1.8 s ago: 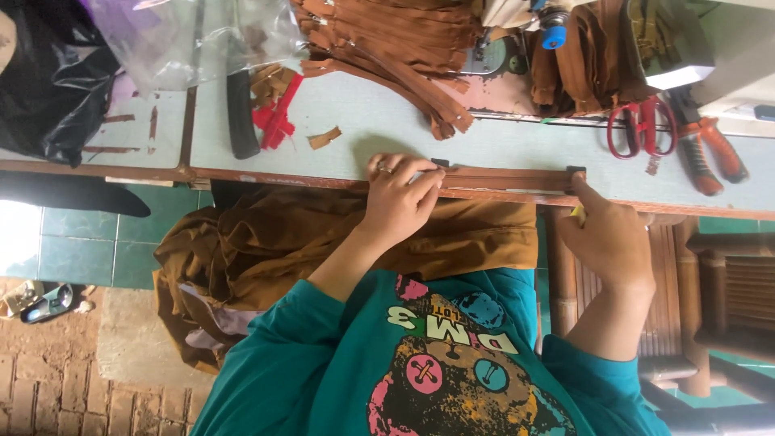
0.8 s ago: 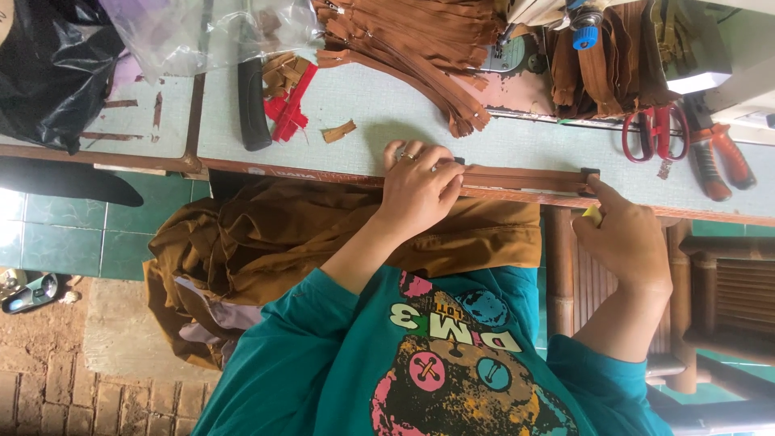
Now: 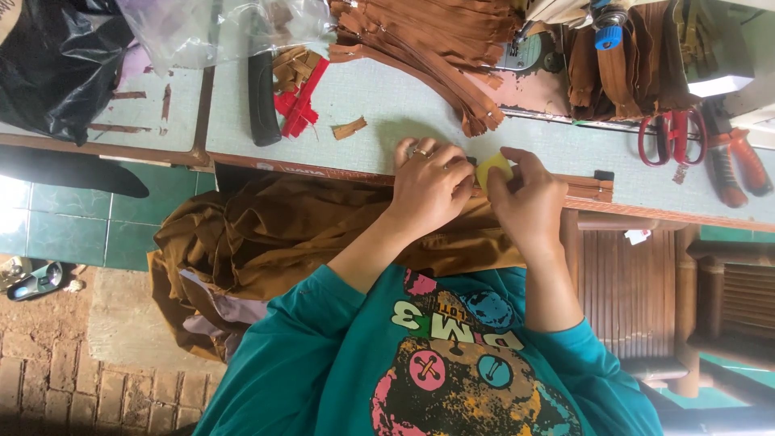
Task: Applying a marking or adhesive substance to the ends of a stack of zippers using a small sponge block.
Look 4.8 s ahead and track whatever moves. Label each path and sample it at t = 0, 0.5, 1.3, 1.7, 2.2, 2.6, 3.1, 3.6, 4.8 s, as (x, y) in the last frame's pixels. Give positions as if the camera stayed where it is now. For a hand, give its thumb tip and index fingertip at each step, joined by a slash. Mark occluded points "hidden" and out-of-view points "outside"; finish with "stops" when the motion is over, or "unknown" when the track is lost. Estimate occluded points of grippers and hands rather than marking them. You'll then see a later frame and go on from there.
small yellow block: (493, 170) (497, 181) (559, 182) (543, 177) (538, 170) (548, 194) (554, 190) (593, 196) (633, 217)
brown zipper: (533, 184) (531, 184) (518, 172) (524, 132) stops
brown zipper: hidden hidden hidden hidden (427, 66) (435, 76) (516, 169) (534, 174) (536, 177)
left hand: (465, 176)/(467, 177) (465, 176)/(467, 179) (462, 169)/(467, 170) (465, 130)/(464, 127) (457, 90)/(463, 89) (476, 85)/(476, 85) (477, 161)/(494, 161) (471, 174)/(483, 164) (598, 188)/(598, 187)
right hand: (503, 172)/(505, 155) (501, 183)/(511, 164) (570, 185)/(575, 183) (548, 181)/(554, 172) (550, 180)/(550, 178) (560, 191)/(557, 191) (563, 190)/(565, 187) (604, 193)/(608, 194) (651, 213)/(644, 206)

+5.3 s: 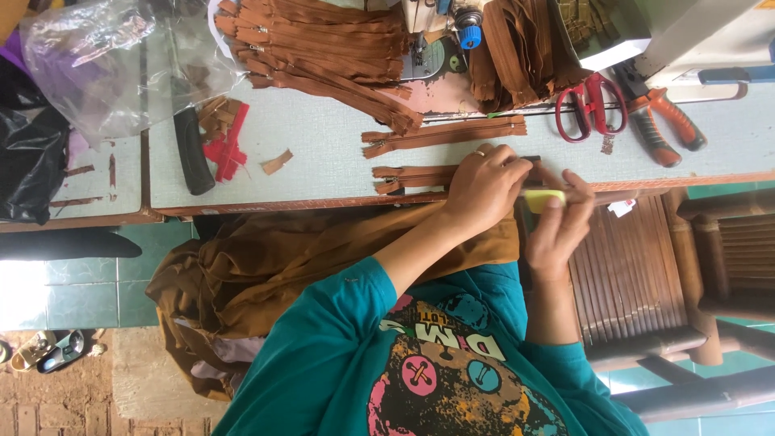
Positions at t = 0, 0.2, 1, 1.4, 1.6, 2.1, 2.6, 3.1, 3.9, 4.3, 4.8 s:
small yellow block: (544, 200) (561, 193) (547, 161) (554, 171) (546, 176) (550, 196) (546, 196) (545, 199) (543, 204) (477, 186) (411, 174)
brown zipper: (454, 176) (454, 176) (452, 174) (451, 175) (452, 176) (452, 175) (450, 174) (452, 175) (439, 179) stops
left hand: (520, 173)/(524, 174) (522, 173)/(525, 172) (534, 175)/(525, 173) (534, 174)/(527, 171) (529, 172)/(526, 171) (528, 172)/(525, 174) (524, 172)/(524, 168) (410, 182)/(411, 179) (388, 183)/(390, 188) (386, 184)/(388, 188) (391, 188)/(389, 182)
right hand: (555, 195)/(554, 182) (576, 190)/(571, 190) (558, 163)/(562, 146) (565, 174)/(573, 159) (554, 179)/(565, 166) (564, 202)/(555, 165) (544, 206)/(536, 166) (552, 209)/(536, 165) (546, 212)/(534, 167) (489, 188)/(493, 163) (419, 176)/(419, 159)

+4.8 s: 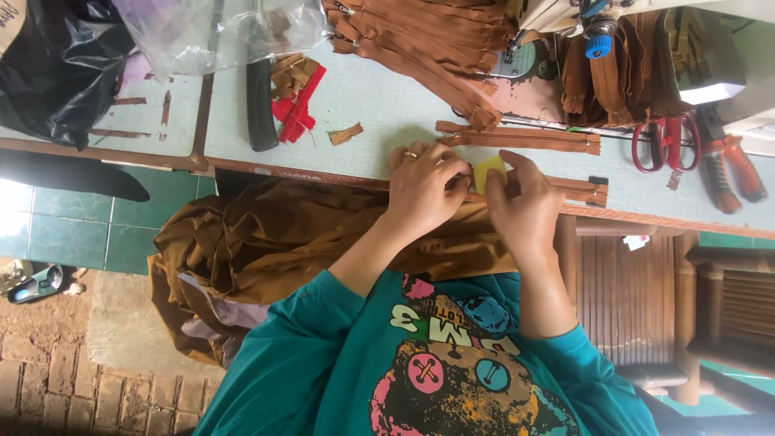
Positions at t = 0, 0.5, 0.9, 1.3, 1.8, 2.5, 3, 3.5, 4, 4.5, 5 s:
small yellow block: (488, 171) (484, 169) (495, 177) (482, 187) (556, 190) (558, 160) (553, 165) (528, 164) (599, 185) (575, 213) (581, 215)
brown zipper: (523, 184) (523, 185) (522, 185) (524, 184) (515, 179) (519, 141) stops
brown zipper: hidden hidden hidden hidden hidden (425, 68) (425, 68) (454, 137) (523, 183) (531, 182) (532, 184)
left hand: (462, 181)/(463, 175) (464, 179)/(462, 176) (461, 178)/(461, 175) (463, 177)/(463, 174) (461, 175)/(457, 172) (453, 94)/(467, 88) (470, 89)/(470, 90) (485, 151)/(497, 151) (474, 187)/(486, 171) (475, 184)/(484, 159) (461, 178)/(469, 174)
right hand: (496, 174)/(501, 156) (494, 167)/(495, 154) (505, 176)/(510, 163) (489, 187)/(496, 176) (569, 194)/(567, 192) (573, 161)/(574, 163) (567, 173)/(569, 174) (541, 164)/(540, 161) (614, 190)/(618, 189) (589, 216)/(585, 219) (595, 213)/(593, 213)

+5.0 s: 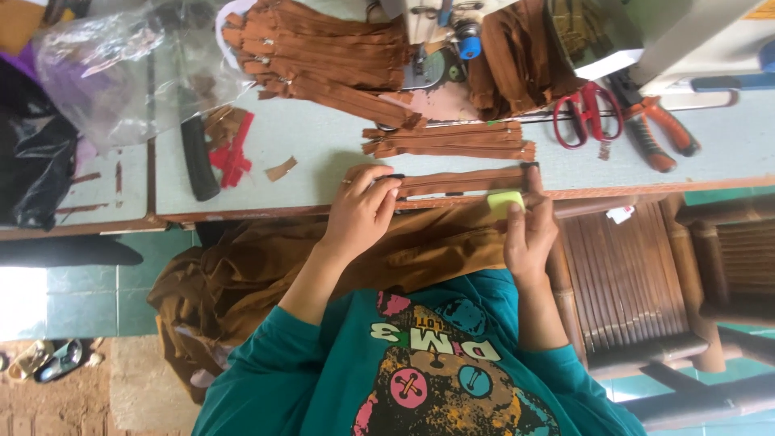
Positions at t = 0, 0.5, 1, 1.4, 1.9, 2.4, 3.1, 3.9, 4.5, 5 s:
small yellow block: (505, 203) (506, 203) (505, 203) (504, 203) (429, 179) (409, 178) (412, 190) (496, 178) (491, 170) (478, 144)
brown zipper: (455, 183) (455, 182) (454, 183) (454, 183) (458, 182) (455, 182) (453, 184) (448, 182) (429, 162) (435, 135)
left hand: (392, 190)/(398, 185) (399, 189)/(398, 188) (398, 189)/(402, 186) (398, 190)/(398, 187) (396, 189)/(396, 188) (392, 187)/(393, 188) (393, 188)/(394, 188) (391, 191)/(393, 187) (380, 167)/(385, 161) (392, 161)/(395, 149)
right hand: (516, 200)/(516, 200) (519, 201)/(514, 208) (511, 202)/(512, 201) (517, 202)/(516, 205) (431, 186)/(438, 164) (413, 182)/(415, 162) (417, 193)/(421, 174) (502, 180)/(501, 176) (493, 170)/(495, 170) (482, 144)/(481, 145)

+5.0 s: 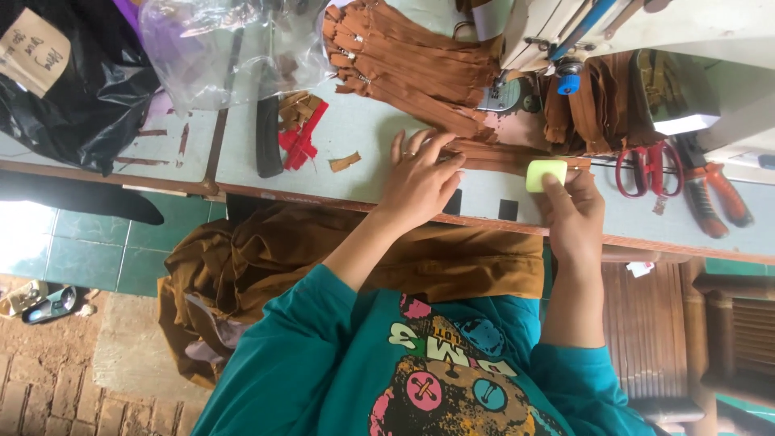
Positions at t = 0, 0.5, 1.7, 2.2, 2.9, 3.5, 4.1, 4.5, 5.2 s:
small yellow block: (546, 176) (540, 185) (573, 215) (536, 237) (545, 239) (544, 238) (545, 238) stops
brown zipper: hidden (425, 109) (503, 204) (513, 207) stops
left hand: (455, 175)/(460, 164) (476, 124)/(476, 125) (457, 198)/(444, 206) (460, 208)/(455, 198) (445, 198)/(463, 187) (454, 206)/(457, 203) stops
right hand: (551, 176)/(548, 177) (544, 189)/(545, 190) (579, 217)/(576, 221) (557, 239)/(598, 213) (552, 238)/(549, 235) (551, 236)/(547, 239) (557, 236)/(548, 240) (559, 229)/(554, 230) (559, 235)/(551, 237)

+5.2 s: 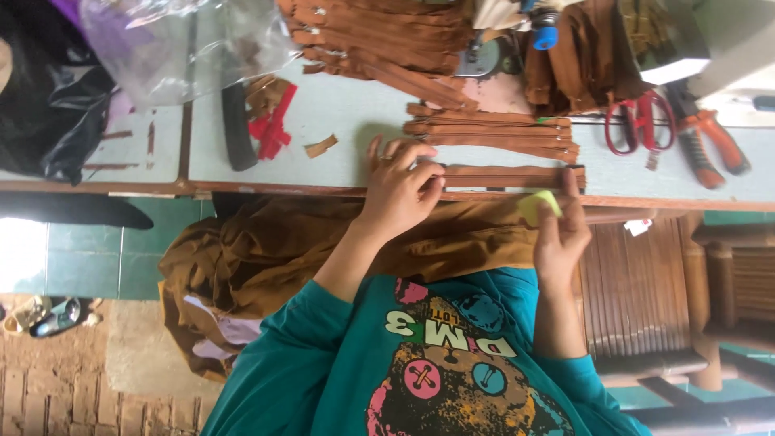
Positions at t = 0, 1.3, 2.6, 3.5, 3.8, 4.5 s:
small yellow block: (539, 206) (458, 173) (518, 177) (549, 179) (554, 147) (544, 150)
brown zipper: (501, 177) (499, 178) (490, 178) (488, 171) (481, 138) (486, 136)
left hand: (439, 179)/(438, 175) (436, 179)/(436, 179) (437, 184)/(438, 180) (430, 165)/(431, 148) (407, 135)/(409, 111) (419, 80)/(430, 82)
right hand: (547, 202)/(539, 205) (467, 171)/(469, 155) (525, 177)/(529, 169) (560, 182)/(562, 180) (559, 152)/(566, 157) (552, 155)/(559, 159)

